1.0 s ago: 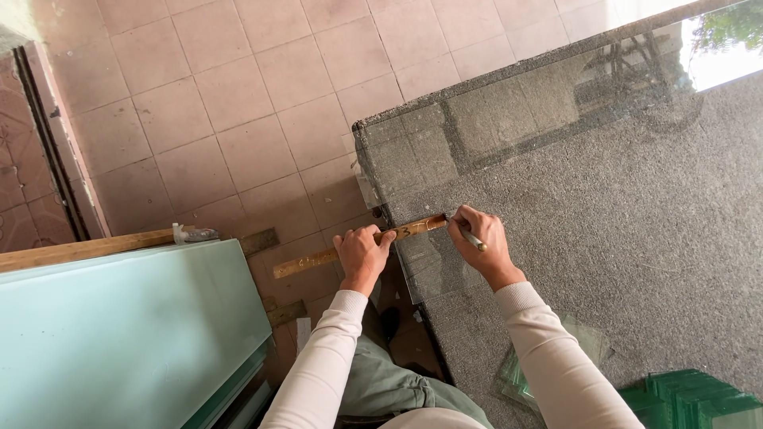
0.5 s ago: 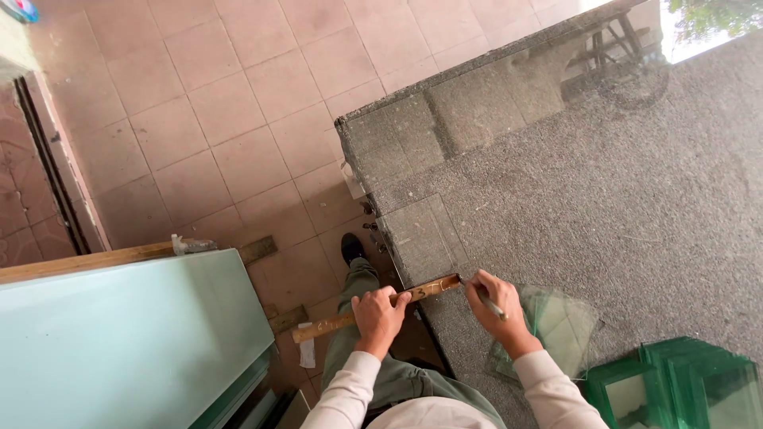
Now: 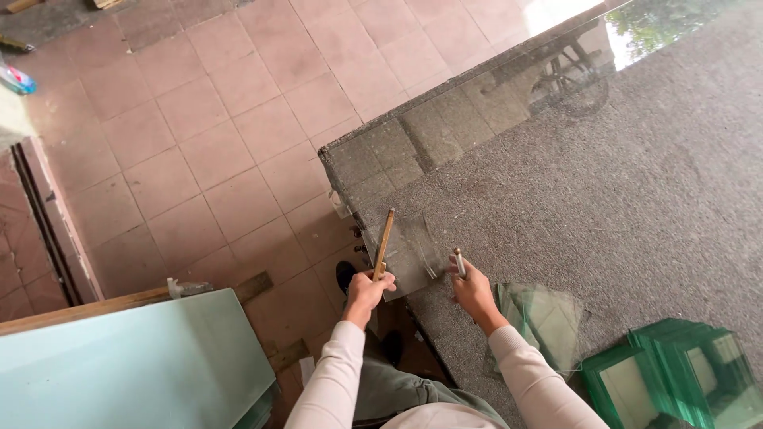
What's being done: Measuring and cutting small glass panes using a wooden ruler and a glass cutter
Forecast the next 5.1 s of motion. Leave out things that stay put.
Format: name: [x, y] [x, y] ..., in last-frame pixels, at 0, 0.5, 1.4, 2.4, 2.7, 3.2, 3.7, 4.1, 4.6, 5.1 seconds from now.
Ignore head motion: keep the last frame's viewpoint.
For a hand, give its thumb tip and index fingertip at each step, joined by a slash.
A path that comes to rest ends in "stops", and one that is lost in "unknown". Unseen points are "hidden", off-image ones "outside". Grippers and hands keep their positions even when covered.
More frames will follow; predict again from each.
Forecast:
wooden ruler: [380, 265] [325, 331] outside outside [206, 417] [389, 354] [485, 245] [467, 171] stops
pen-shaped glass cutter: [460, 265] [440, 331] outside outside outside outside stops
single clear glass pane: [405, 253] [375, 293] [277, 391] [226, 410] [260, 383] [418, 377] [502, 293] hidden hidden hidden
bunch of small glass panes: [538, 328] [538, 328] [538, 328] [538, 328] [538, 328] [538, 328] [527, 327] [513, 321] [514, 312] [515, 320]
left hand: [392, 282]/[390, 281] [352, 335]/[355, 337] outside outside outside [434, 420]/[432, 424] [530, 284]/[518, 261] [506, 331]/[481, 313] [552, 324]/[499, 304] [533, 304]/[524, 312]
right hand: [455, 278]/[447, 260] [419, 351]/[426, 372] outside outside outside [535, 420]/[522, 404] [577, 336]/[579, 330] [565, 330]/[589, 327] [530, 313]/[559, 324] [534, 326]/[554, 314]

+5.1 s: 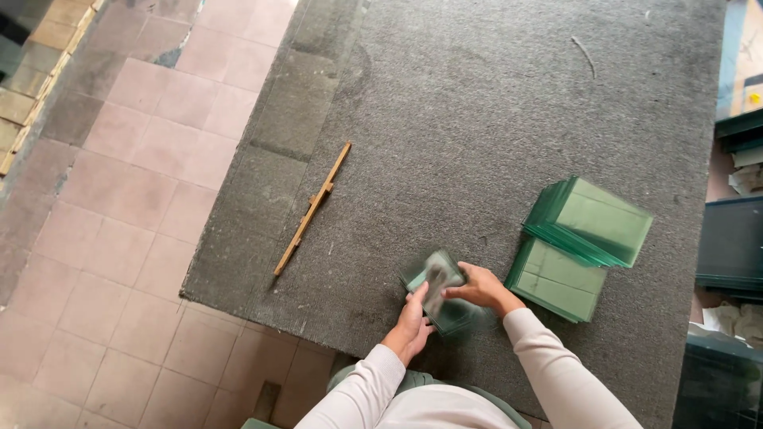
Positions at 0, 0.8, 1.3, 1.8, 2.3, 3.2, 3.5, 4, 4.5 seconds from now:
bunch of small glass panes: [439, 290] [412, 251] [436, 264] [436, 265] [446, 268] [573, 269] [580, 269] [581, 276] hidden
left hand: [425, 283]/[429, 289] [369, 230]/[385, 217] [387, 242]/[413, 236] [412, 259]/[409, 242] [418, 267]/[411, 243] [552, 265]/[537, 250] [582, 244]/[546, 233] [560, 238]/[527, 240] [352, 358]/[360, 354]
right hand: [443, 294]/[458, 265] [433, 276]/[438, 247] [499, 282]/[518, 264] [456, 282]/[468, 262] [476, 281]/[488, 271] [623, 282]/[613, 281] [628, 268]/[630, 271] [609, 301]/[608, 291] [523, 235]/[523, 227]

